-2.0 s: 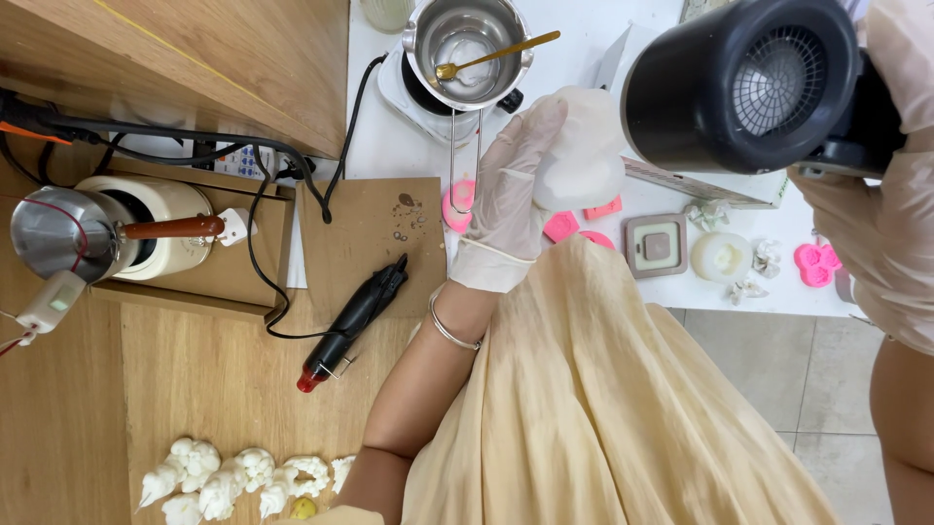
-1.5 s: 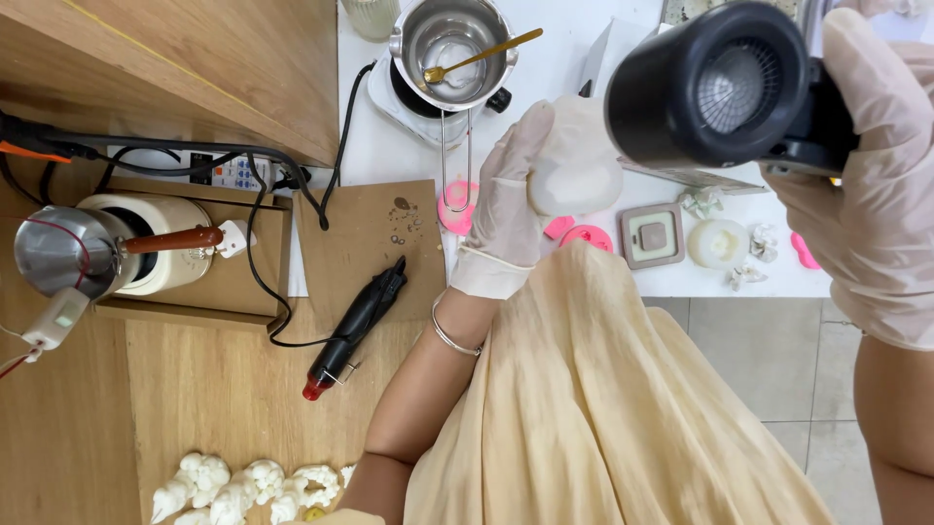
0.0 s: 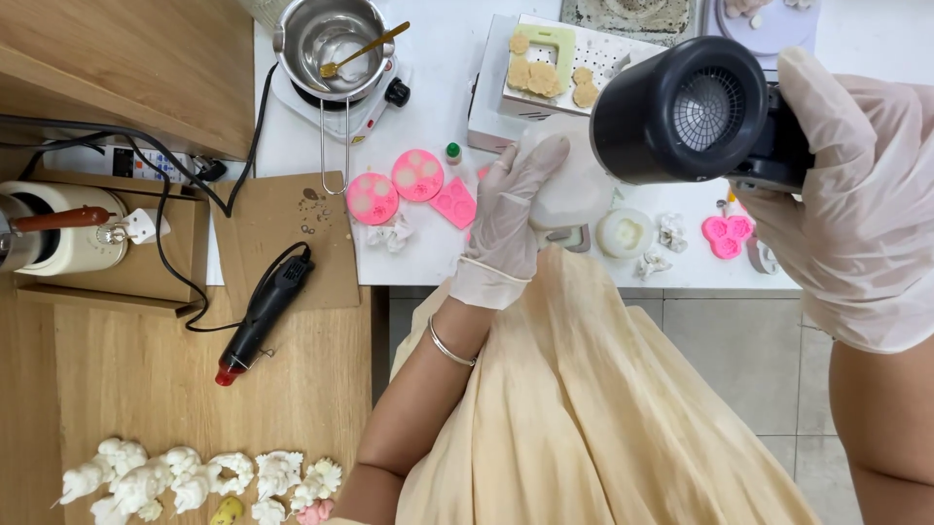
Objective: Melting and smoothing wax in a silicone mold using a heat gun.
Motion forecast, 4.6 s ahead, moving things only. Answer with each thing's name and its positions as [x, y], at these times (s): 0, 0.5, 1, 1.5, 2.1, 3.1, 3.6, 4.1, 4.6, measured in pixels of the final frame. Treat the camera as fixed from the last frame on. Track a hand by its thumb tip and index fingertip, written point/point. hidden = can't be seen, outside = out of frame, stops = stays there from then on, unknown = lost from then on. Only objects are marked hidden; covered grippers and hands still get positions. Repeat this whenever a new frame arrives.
black handheld fan: [700, 117] [731, 124] [726, 115] [695, 104] [658, 115] [750, 86] outside outside [765, 93]
translucent white bear-shaped silicone mold: [571, 172] [580, 174] [581, 169] [567, 168] [557, 170] [602, 175] [631, 171] [643, 178] [484, 267]
left hand: [553, 144]/[553, 132] [566, 146]/[558, 131] [576, 152]/[565, 134] [534, 140]/[556, 129] [508, 129]/[550, 121] [573, 132]/[601, 131] [605, 126]/[634, 121] [603, 140]/[628, 134] [435, 246]/[469, 231]
right hand: [739, 143]/[782, 65] [756, 141]/[801, 60] [757, 138]/[800, 66] [744, 135]/[769, 79] [729, 142]/[744, 68] [778, 148]/[830, 71] [869, 121]/[930, 42] [840, 140]/[882, 106] [730, 141]/[750, 141]

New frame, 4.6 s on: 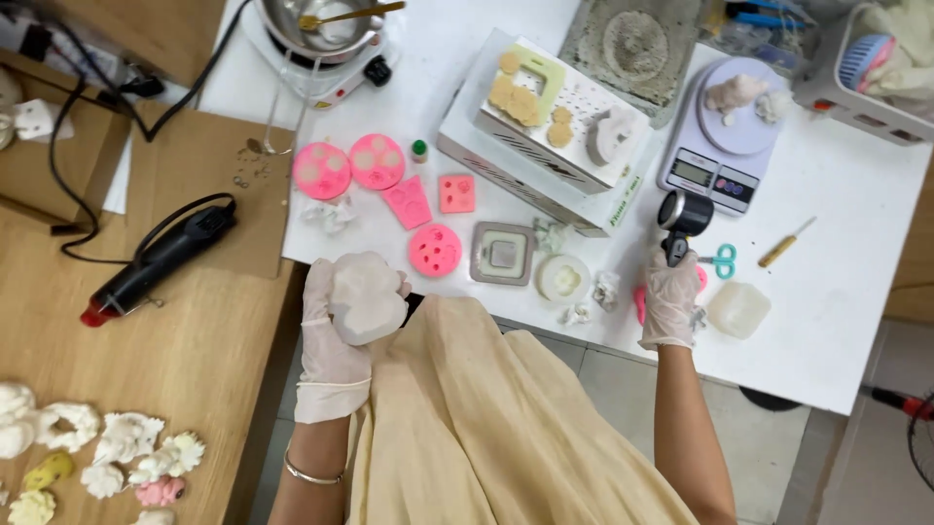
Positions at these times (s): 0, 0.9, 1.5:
black handheld fan: [682, 222] [636, 214] [391, 322]
translucent white bear-shaped silicone mold: [368, 298] [211, 345] [108, 431]
left hand: [319, 260]/[367, 255] [148, 333]/[201, 311] [23, 442]/[101, 393]
right hand: [656, 247]/[673, 252] [646, 219]/[678, 221] [251, 273]/[270, 274]

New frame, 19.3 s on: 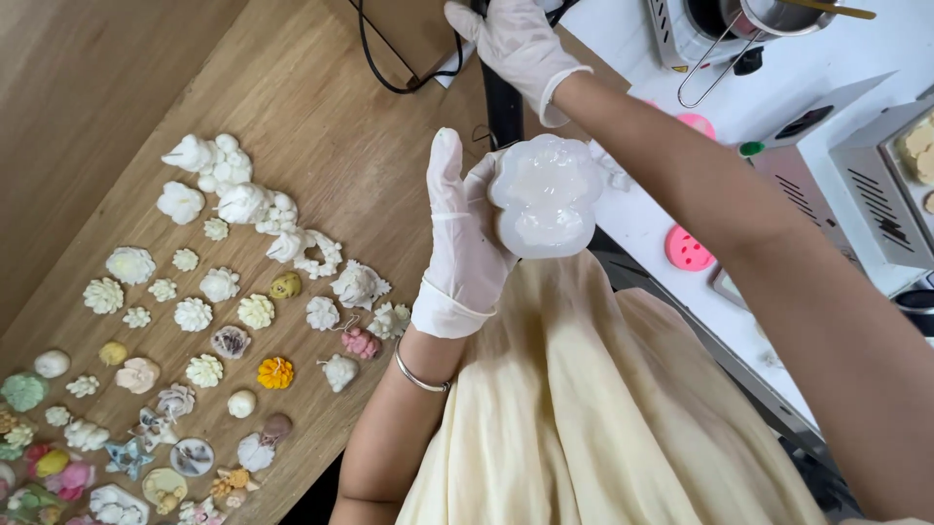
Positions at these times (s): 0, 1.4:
translucent white bear-shaped silicone mold: [544, 197] [625, 240]
black heat gun with red nozzle: [502, 105] [489, 155]
left hand: [435, 135]/[528, 143] [562, 139]/[635, 181]
right hand: [452, 17]/[467, 3] [634, 228]/[625, 212]

